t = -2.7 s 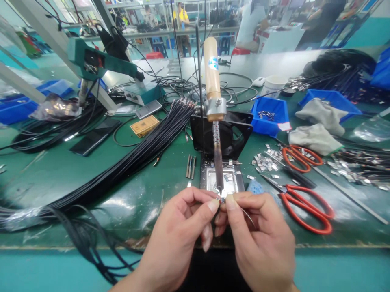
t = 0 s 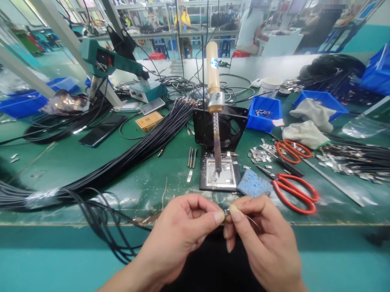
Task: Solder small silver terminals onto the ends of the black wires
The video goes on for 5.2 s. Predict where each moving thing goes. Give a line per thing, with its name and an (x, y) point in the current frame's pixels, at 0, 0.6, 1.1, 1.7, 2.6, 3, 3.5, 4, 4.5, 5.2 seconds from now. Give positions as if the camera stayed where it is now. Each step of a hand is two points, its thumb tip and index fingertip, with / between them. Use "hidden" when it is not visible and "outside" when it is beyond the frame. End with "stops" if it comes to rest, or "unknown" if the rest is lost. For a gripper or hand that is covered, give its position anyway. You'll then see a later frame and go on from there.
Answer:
black wire with silver terminal: (225, 213) (220, 204) (218, 198) (219, 194) (218, 189) (219, 190) (219, 191) (219, 188) (219, 184) (218, 178)
thin silver solder wire: (252, 220) (260, 212) (260, 207) (252, 206) (244, 204) (245, 205) (243, 206) (243, 203) (243, 198) (242, 194)
left hand: (229, 209)/(220, 219) (222, 201)/(212, 210) (218, 194)/(210, 205) (221, 189)/(210, 200) (219, 186)/(209, 197) (220, 187)/(209, 197) (220, 189)/(209, 197) (220, 187)/(208, 195) (220, 182)/(208, 188) (220, 178)/(208, 182)
right hand: (234, 210)/(238, 220) (245, 204)/(246, 209) (245, 207)/(243, 208) (240, 204)/(234, 191) (231, 202)/(232, 199) (231, 201)/(230, 200) (230, 203)/(229, 205) (231, 199)/(230, 201) (229, 194)/(228, 196) (228, 188)/(227, 190)

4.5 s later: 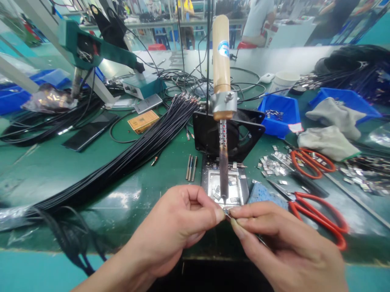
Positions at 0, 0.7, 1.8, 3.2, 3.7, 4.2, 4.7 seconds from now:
black wire with silver terminal: (226, 213) (225, 206) (226, 204) (229, 243) (231, 265) (232, 268) (233, 268)
thin silver solder wire: (260, 238) (259, 233) (260, 230) (268, 256) (272, 269) (273, 272) (274, 274)
left hand: (229, 212)/(212, 219) (228, 207)/(212, 212) (228, 204)/(212, 210) (233, 247)/(227, 241) (237, 272)/(237, 265) (234, 274)/(236, 267) (236, 275)/(236, 271)
right hand: (239, 227)/(239, 234) (238, 218)/(238, 226) (236, 217)/(236, 223) (237, 239)/(241, 248) (240, 248)/(243, 263) (242, 251)/(246, 265) (243, 254)/(246, 267)

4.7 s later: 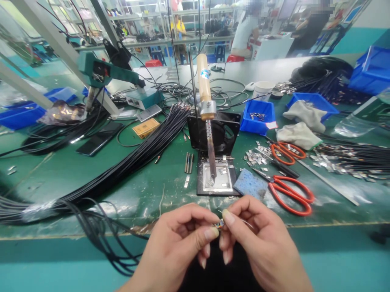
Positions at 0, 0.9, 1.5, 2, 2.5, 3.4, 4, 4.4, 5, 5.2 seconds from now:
black wire with silver terminal: (219, 224) (221, 226) (223, 226) (223, 223) (223, 220) (221, 211) (219, 204) stops
thin silver solder wire: (247, 223) (246, 223) (251, 234) (248, 227) (248, 225) (248, 225) (242, 219) stops
left hand: (221, 226)/(222, 226) (222, 228)/(223, 229) (224, 222)/(218, 227) (225, 224)/(221, 230) (226, 219)/(222, 229) (222, 208)/(213, 218) (220, 202)/(212, 211) stops
right hand: (225, 212)/(230, 225) (226, 216)/(231, 229) (235, 228)/(237, 229) (231, 220)/(235, 226) (230, 217)/(233, 225) (233, 219)/(235, 220) (230, 216)/(231, 217) stops

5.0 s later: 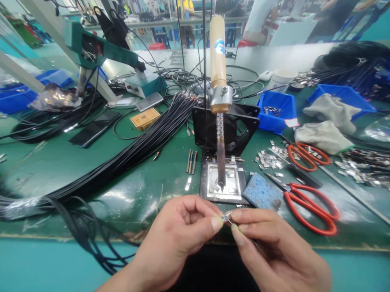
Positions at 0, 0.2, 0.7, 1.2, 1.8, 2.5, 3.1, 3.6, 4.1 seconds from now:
black wire with silver terminal: (225, 218) (226, 217) (226, 216) (225, 206) (223, 197) (222, 193) stops
thin silver solder wire: (254, 242) (254, 241) (252, 237) (250, 233) (247, 222) (245, 216) stops
left hand: (228, 217)/(219, 228) (227, 217)/(219, 228) (227, 214)/(219, 226) (227, 205)/(218, 215) (225, 196)/(213, 208) (225, 192)/(214, 202) stops
right hand: (240, 234)/(242, 239) (238, 234)/(240, 239) (237, 232)/(239, 238) (234, 223)/(237, 227) (233, 210)/(233, 216) (232, 206)/(230, 211) stops

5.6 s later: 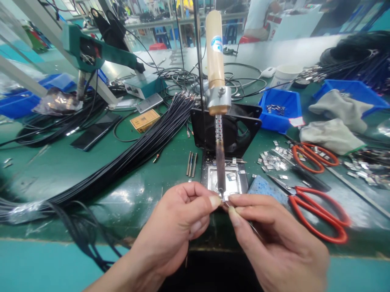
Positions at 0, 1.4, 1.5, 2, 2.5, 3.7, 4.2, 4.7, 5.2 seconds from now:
thin silver solder wire: (253, 227) (256, 215) (254, 213) (252, 210) (252, 211) (250, 211) (250, 211) (252, 212) (254, 213)
right hand: (237, 216)/(236, 220) (237, 204)/(237, 204) (233, 201)/(236, 204) (232, 198)/(236, 203) stops

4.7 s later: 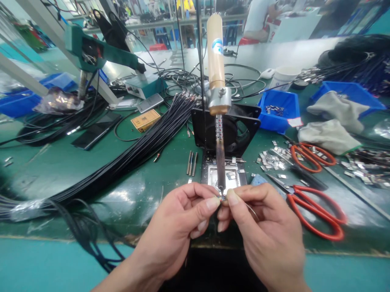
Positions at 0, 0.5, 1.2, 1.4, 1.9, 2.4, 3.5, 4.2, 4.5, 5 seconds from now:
black wire with silver terminal: (222, 198) (223, 197) (222, 199) (222, 198) (224, 199) (222, 203) (225, 202) (225, 238) (223, 246) (226, 262)
thin silver solder wire: (250, 208) (253, 210) (251, 214) (251, 215) (252, 213) (251, 219) (254, 219) (280, 185) (279, 185) hidden
left hand: (223, 196)/(217, 206) (225, 197)/(215, 206) (221, 198)/(215, 206) (221, 197)/(217, 206) (222, 198)/(217, 206) (222, 203)/(217, 213) (226, 202)/(219, 211) (228, 243)/(215, 243) (225, 264)/(219, 241) (227, 287)/(222, 242)
right hand: (230, 196)/(236, 203) (230, 195)/(235, 202) (230, 203)/(237, 208) (231, 203)/(237, 208) (234, 204)/(240, 209) (231, 205)/(234, 211) (232, 203)/(236, 206) (269, 186)/(266, 181) (267, 184)/(265, 189) (262, 180)/(264, 188)

